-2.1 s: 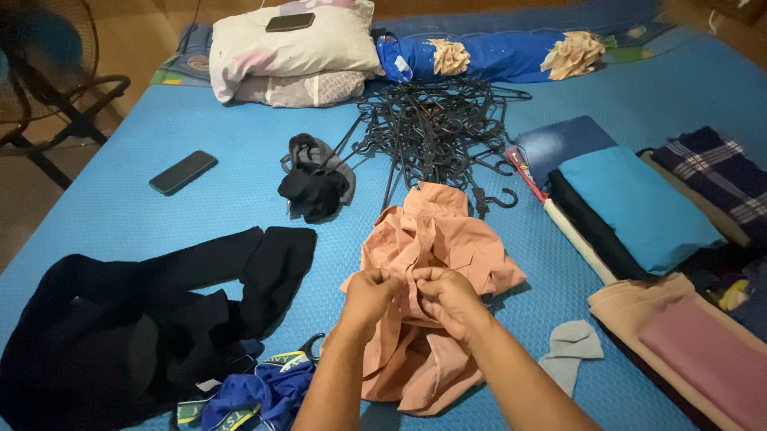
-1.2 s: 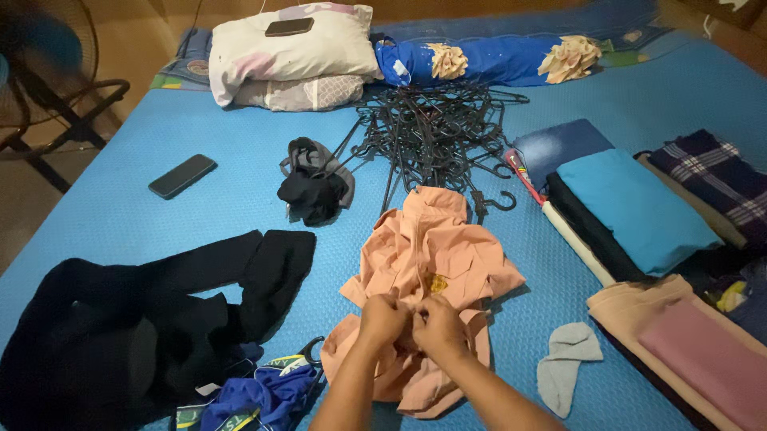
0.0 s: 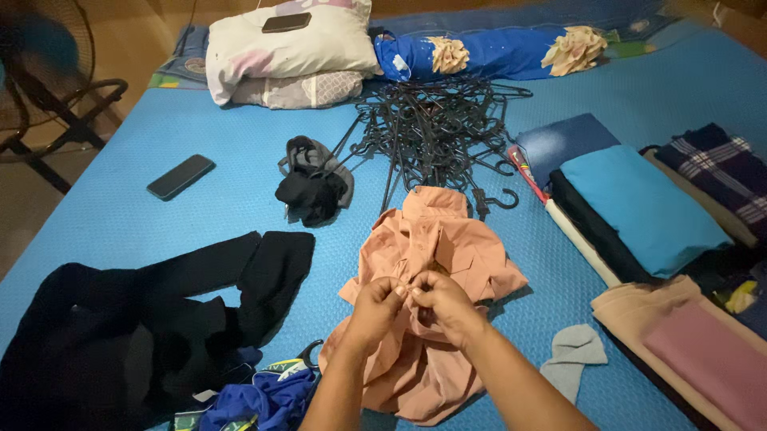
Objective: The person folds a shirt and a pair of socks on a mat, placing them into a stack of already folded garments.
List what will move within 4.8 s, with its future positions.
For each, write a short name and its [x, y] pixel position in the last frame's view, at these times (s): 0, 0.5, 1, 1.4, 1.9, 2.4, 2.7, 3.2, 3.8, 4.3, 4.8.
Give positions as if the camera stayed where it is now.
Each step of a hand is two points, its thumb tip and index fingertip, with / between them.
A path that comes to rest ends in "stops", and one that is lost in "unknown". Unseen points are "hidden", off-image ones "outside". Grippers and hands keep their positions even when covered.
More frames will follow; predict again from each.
left hand: [406, 287]/[408, 296] [409, 292]/[408, 307] [410, 281]/[404, 282] [368, 229]/[377, 233] [380, 269]/[379, 268] [389, 301]/[382, 300] [391, 312]/[391, 310] [393, 315]/[392, 312] [392, 289]/[391, 297] [408, 294]/[405, 297] [413, 293]/[411, 295]
right hand: [412, 293]/[416, 291] [422, 295]/[416, 288] [421, 279]/[415, 280] [427, 300]/[428, 294] [437, 288]/[442, 288] [438, 306]/[436, 306] [442, 312]/[437, 310] [450, 329]/[435, 315] [426, 302]/[423, 300] [420, 290]/[414, 290] [416, 293]/[414, 295]

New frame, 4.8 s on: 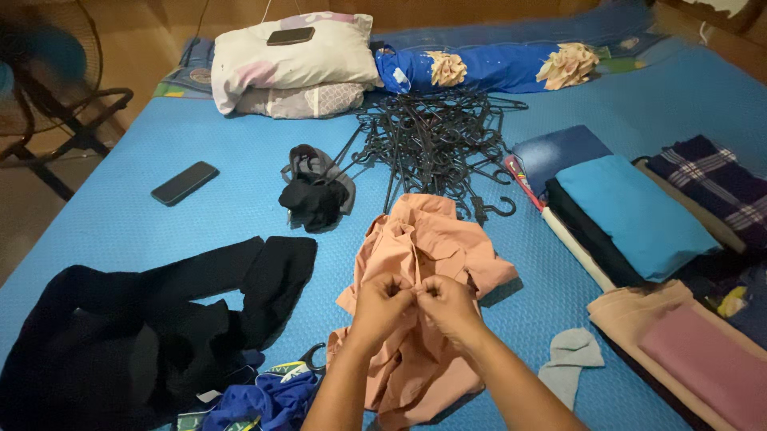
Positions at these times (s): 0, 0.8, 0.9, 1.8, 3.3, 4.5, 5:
left hand: [414, 292]/[412, 294] [406, 292]/[411, 296] [412, 289]/[411, 299] [407, 290]/[404, 279] [410, 370]/[420, 352] [391, 249]/[369, 215] [404, 216]/[416, 204]
right hand: [416, 292]/[415, 295] [418, 296]/[418, 297] [419, 296]/[418, 293] [418, 294]/[418, 295] [482, 265]/[484, 257] [447, 236]/[437, 237] [470, 261]/[473, 246]

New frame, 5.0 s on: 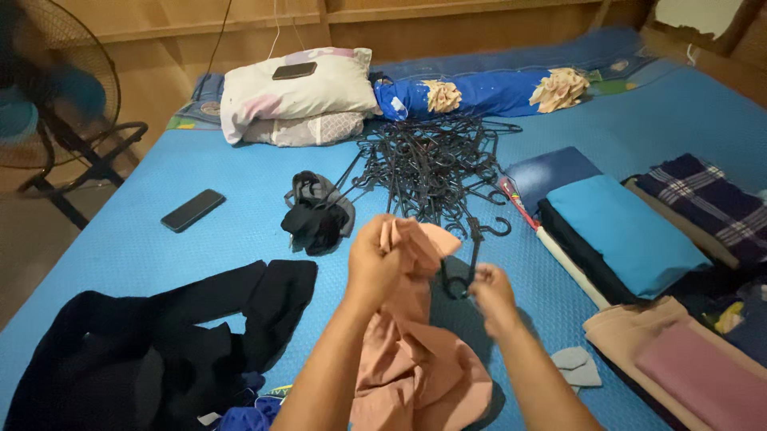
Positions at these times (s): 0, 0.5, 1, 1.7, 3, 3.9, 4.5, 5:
peach button-up shirt: [410, 335] [402, 287] [407, 189] [415, 259] [427, 274] [443, 236] [423, 254] [433, 257]
left hand: [398, 238]/[408, 226] [371, 188]/[370, 167] [184, 147]/[160, 134] [402, 325]/[396, 300] [422, 285]/[418, 267] [350, 179]/[392, 167] [340, 206]/[271, 180] [395, 222]/[403, 193]
right hand: [468, 281]/[471, 266] [439, 283]/[440, 271] [489, 240]/[491, 231] [452, 317]/[460, 289] [434, 270]/[417, 235] [463, 270]/[459, 254] [505, 217]/[515, 197] [475, 248]/[473, 225]

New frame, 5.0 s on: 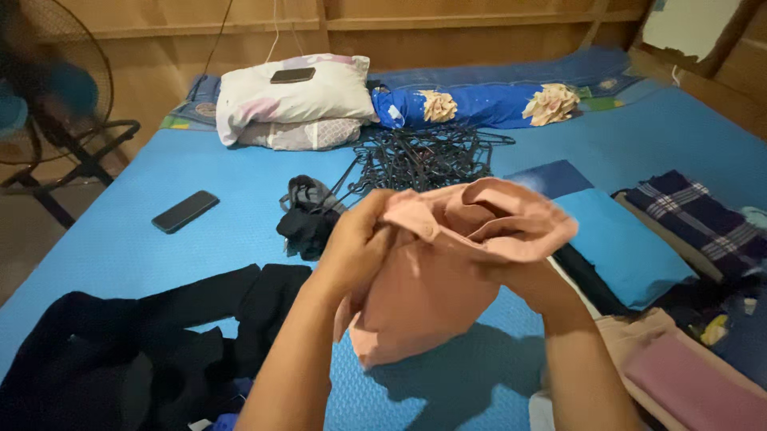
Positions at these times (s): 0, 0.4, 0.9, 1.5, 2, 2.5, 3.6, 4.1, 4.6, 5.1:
peach button-up shirt: [431, 266] [434, 221] [444, 175] [399, 198] [406, 286] [411, 312] [413, 328] [409, 327] [414, 331] [418, 324]
left hand: [394, 230]/[402, 202] [353, 133]/[358, 85] [324, 118]/[322, 110] [307, 186]/[322, 159] [351, 349]/[348, 334] [400, 322]/[387, 296] [332, 326]/[317, 337] [410, 313]/[411, 307] [440, 393]/[422, 356] [347, 343]/[336, 330]
right hand: [474, 258]/[472, 235] [507, 147]/[491, 140] [494, 124]/[483, 120] [480, 188]/[482, 185] [470, 337]/[457, 330] [412, 340]/[414, 306] [404, 380]/[404, 356] [434, 335]/[429, 331] [439, 339]/[444, 314] [386, 364]/[394, 329]

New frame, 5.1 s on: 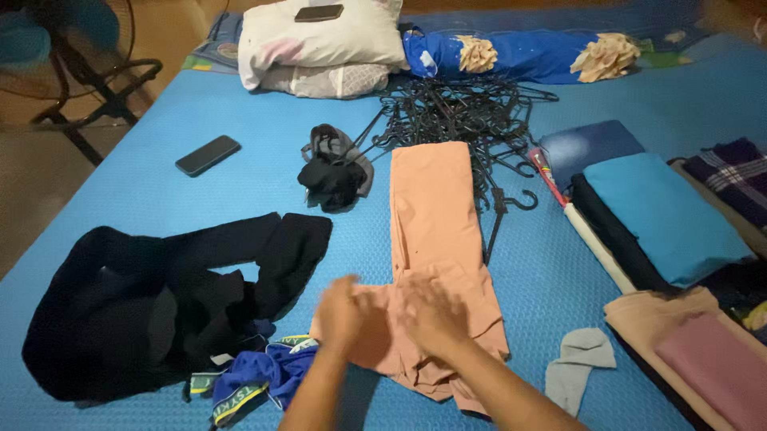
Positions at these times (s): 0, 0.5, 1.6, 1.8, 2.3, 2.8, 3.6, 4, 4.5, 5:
left hand: [363, 294]/[353, 281] [331, 293]/[318, 288] [436, 294]/[440, 283] [449, 329]/[449, 298] [442, 347]/[438, 306] [390, 333]/[414, 302] [401, 290]/[406, 314] [405, 315]/[397, 325] [435, 285]/[426, 259] [416, 290]/[418, 279]
right hand: [400, 316]/[411, 284] [360, 362]/[364, 324] [458, 291]/[453, 290] [472, 289]/[468, 282] [452, 312]/[446, 285] [478, 327]/[455, 302] [480, 284]/[460, 297] [466, 295]/[463, 303] [438, 279]/[436, 254] [458, 293]/[449, 267]

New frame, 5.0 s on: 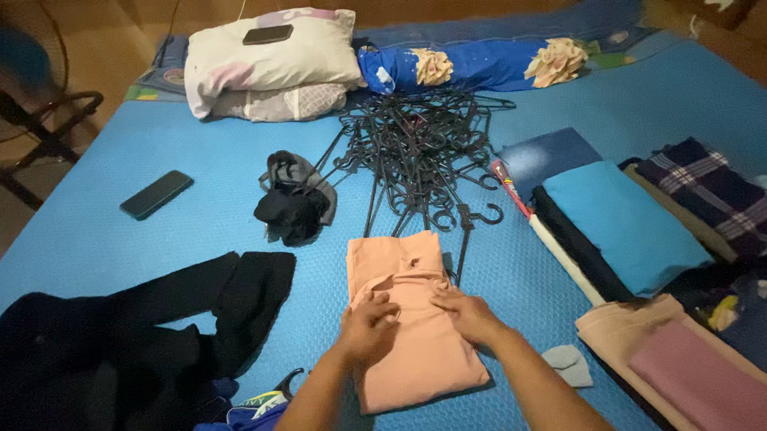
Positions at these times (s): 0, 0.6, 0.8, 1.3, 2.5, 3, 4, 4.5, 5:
peach button-up shirt: [411, 321] [411, 313] [408, 305] [393, 296] [401, 304] [401, 305] [421, 337] [593, 330] [754, 394]
left hand: [394, 324]/[396, 310] [369, 354]/[377, 330] [369, 325]/[369, 342] [355, 303]/[350, 316] [401, 318]/[392, 290] [405, 308]/[392, 283] [395, 337]/[358, 334] [545, 302]/[513, 299] [715, 338]/[681, 313]
right hand: [438, 322]/[427, 294] [460, 327]/[444, 308] [452, 313]/[447, 302] [432, 291]/[440, 303] [403, 303]/[404, 280] [403, 303]/[402, 278] [448, 324]/[456, 318] [666, 332]/[690, 329] outside

